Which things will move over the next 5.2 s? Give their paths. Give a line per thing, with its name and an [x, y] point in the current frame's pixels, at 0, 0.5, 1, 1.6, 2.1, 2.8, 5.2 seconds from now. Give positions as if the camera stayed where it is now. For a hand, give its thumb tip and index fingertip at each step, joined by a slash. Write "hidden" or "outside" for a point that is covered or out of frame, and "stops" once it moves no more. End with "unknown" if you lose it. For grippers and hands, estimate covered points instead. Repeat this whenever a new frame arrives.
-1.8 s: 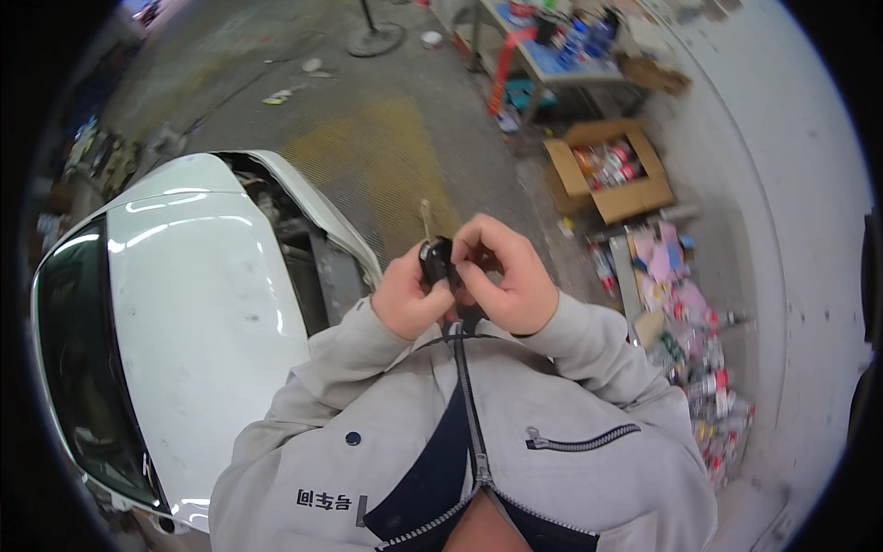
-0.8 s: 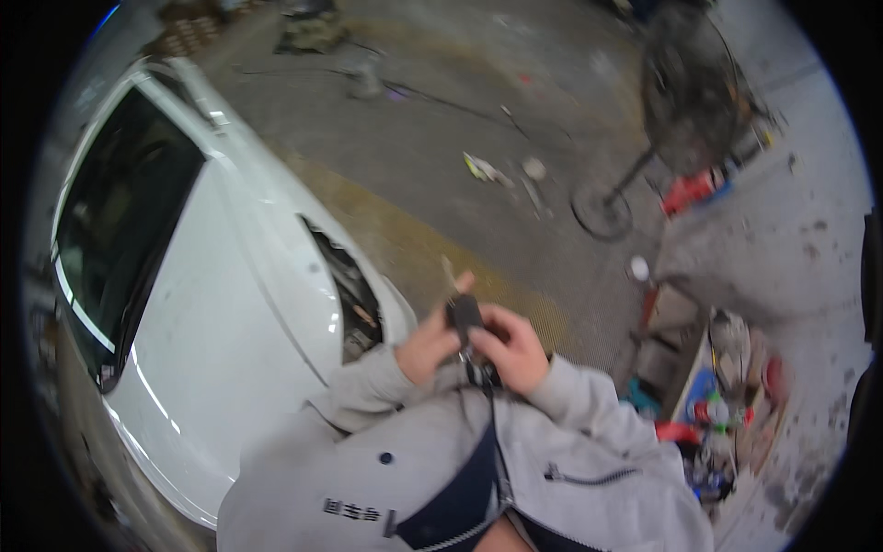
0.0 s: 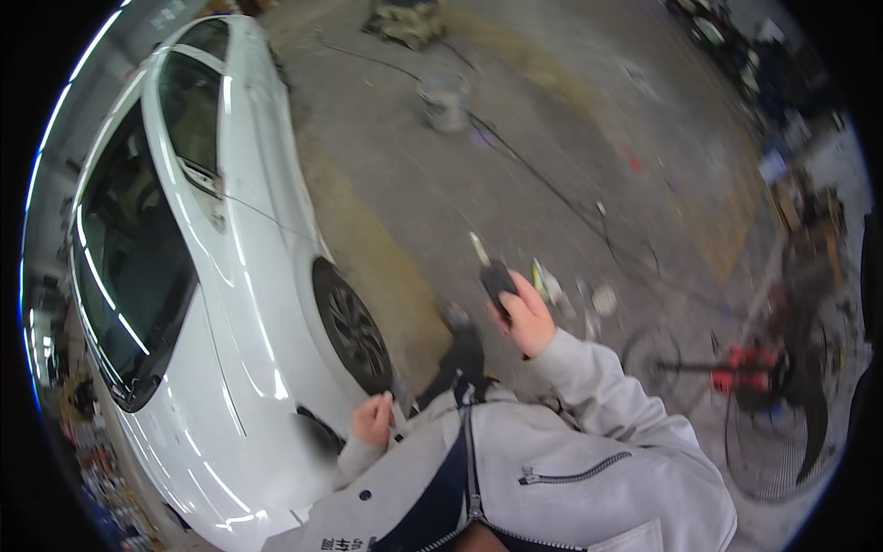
black car key: [497, 283] [456, 139] [441, 95] outside outside outside [244, 20]
left hand: [387, 396]/[390, 416] [363, 153]/[360, 161] [325, 129]/[325, 136] [286, 56]/[285, 59] [283, 69]/[282, 72] [261, 12]/[259, 11] unknown
right hand: [504, 297]/[493, 286] [586, 278]/[593, 289] [441, 103]/[445, 107] [321, 3]/[319, 4] outside outside [245, 22]/[248, 22]

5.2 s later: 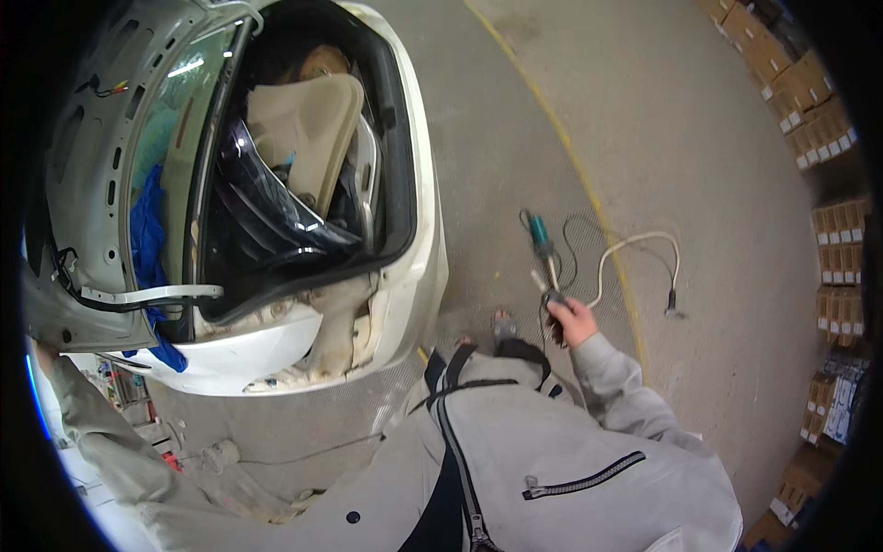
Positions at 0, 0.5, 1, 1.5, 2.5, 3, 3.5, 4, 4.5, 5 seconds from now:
black car key: [555, 301] [461, 319] [283, 486] [288, 512] [74, 321] [71, 293] [65, 329] hidden hidden hidden
blue cloth: [163, 348] [163, 348] [163, 348] [163, 348] [163, 348] [163, 348] [146, 326] [141, 389] [110, 269] [118, 269]
right hand: [550, 302]/[550, 310] [464, 312]/[459, 308] [307, 483]/[302, 478] [302, 512]/[307, 501] [189, 401]/[195, 395] [172, 396]/[175, 395] [143, 337]/[140, 322] [213, 463]/[205, 447] [346, 501]/[364, 499] [400, 484]/[408, 487]

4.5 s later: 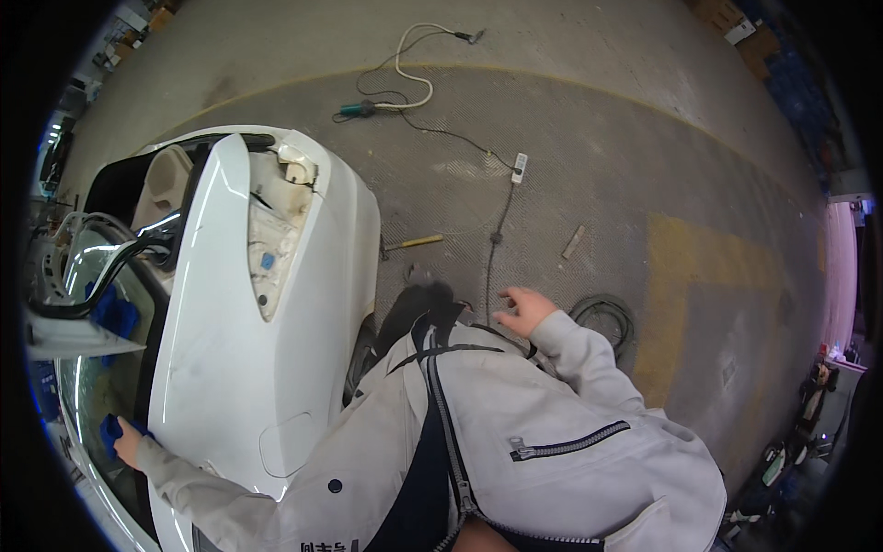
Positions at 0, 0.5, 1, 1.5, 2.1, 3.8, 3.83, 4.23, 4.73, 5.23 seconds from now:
blue cloth: [116, 435] [126, 436] [108, 293] [108, 293] hidden hidden hidden hidden hidden hidden
hot air welding gun with hose: [470, 36] [470, 36] [470, 36] [470, 36] [470, 36] [492, 53] [491, 53] [475, 41] outside [398, 26]
left hand: [117, 411]/[119, 437] [114, 426]/[116, 443] [191, 278]/[185, 253] [219, 144]/[200, 146] [209, 179]/[194, 185] [438, 55]/[438, 64] [438, 56]/[439, 65] [435, 73]/[433, 81] [460, 90]/[456, 98] [485, 192]/[495, 189]
right hand: [497, 315]/[505, 296] [500, 250]/[513, 250] [513, 206]/[523, 212] [513, 157]/[524, 164] [448, 77]/[454, 83] [489, 58]/[486, 58] [490, 57]/[486, 58] [478, 45]/[476, 46] [416, 8]/[416, 10] [399, 36]/[401, 39]

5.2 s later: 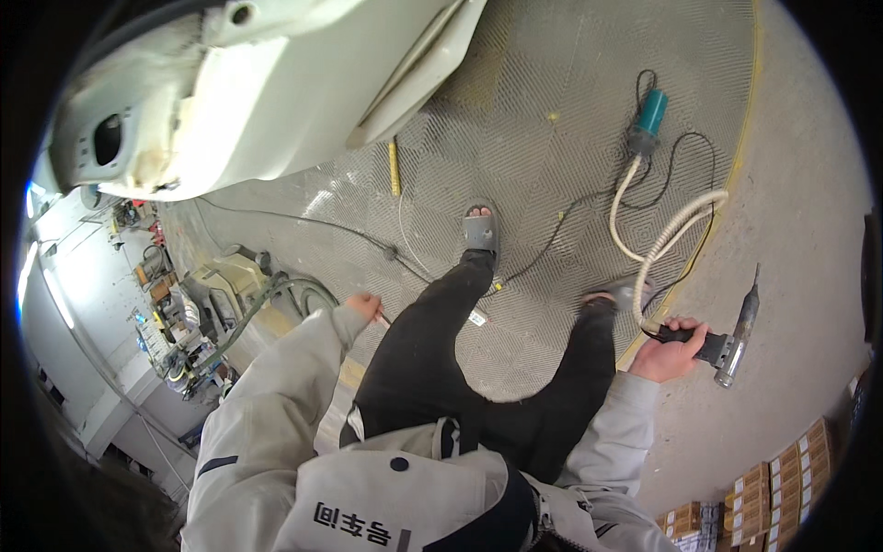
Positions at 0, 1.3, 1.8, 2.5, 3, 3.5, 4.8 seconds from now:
hot air welding gun with hose: [726, 345] [679, 322] [633, 371] hidden [151, 273] [219, 21] outside
white plastic welding rod: [406, 237] [379, 248] [434, 377] [455, 471] [348, 232] [336, 339] [257, 296]
left hand: [380, 296]/[381, 308] [348, 246]/[346, 242] [413, 359]/[419, 358] [445, 429]/[444, 434] [351, 320]/[363, 302] [309, 353]/[311, 344] [265, 365]/[269, 342]
right hand: [706, 326]/[699, 325] [639, 297]/[637, 296] [552, 369]/[582, 346] outside [247, 336]/[270, 261] [309, 103]/[347, 99] [354, 39]/[379, 51]

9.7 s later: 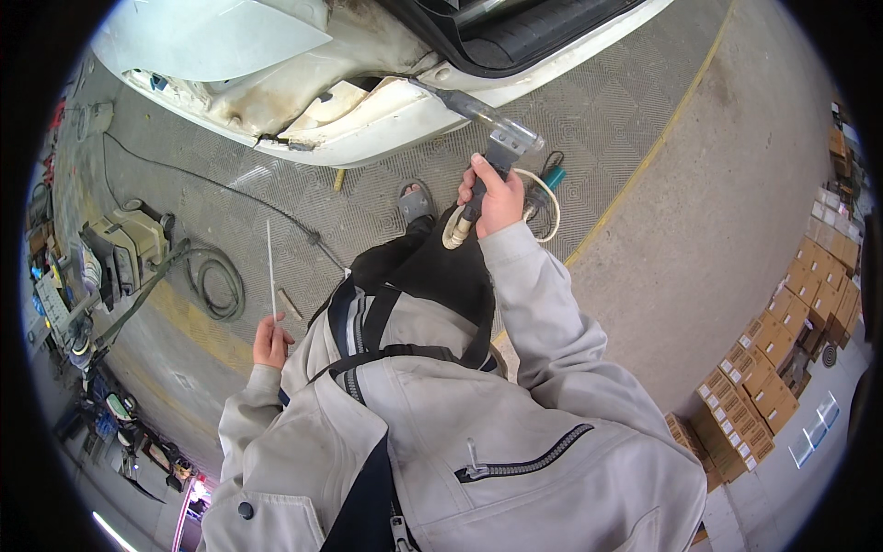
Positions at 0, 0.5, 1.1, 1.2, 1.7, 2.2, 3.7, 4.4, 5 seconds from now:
hot air welding gun with hose: [505, 135] [512, 137] [505, 133] [510, 137] [507, 133] [509, 139] [573, 206] [586, 172] [578, 155]
white plastic welding rod: [272, 277] [275, 277] [275, 279] [273, 278] [275, 279] [276, 278] [311, 206] [348, 160] [306, 193]
left hand: [277, 327]/[280, 313] [279, 327]/[282, 313] [279, 327]/[282, 313] [278, 327]/[281, 313] [279, 326]/[282, 314] [279, 325]/[283, 314] [314, 236]/[330, 221] [335, 183]/[334, 177] [348, 176]/[341, 170]
right hand: [477, 157]/[478, 169] [483, 154]/[482, 167] [480, 154]/[480, 166] [481, 154]/[481, 165] [480, 153]/[480, 167] [483, 159]/[481, 169] [538, 233]/[540, 229] [551, 217]/[557, 214] [557, 210]/[555, 200]

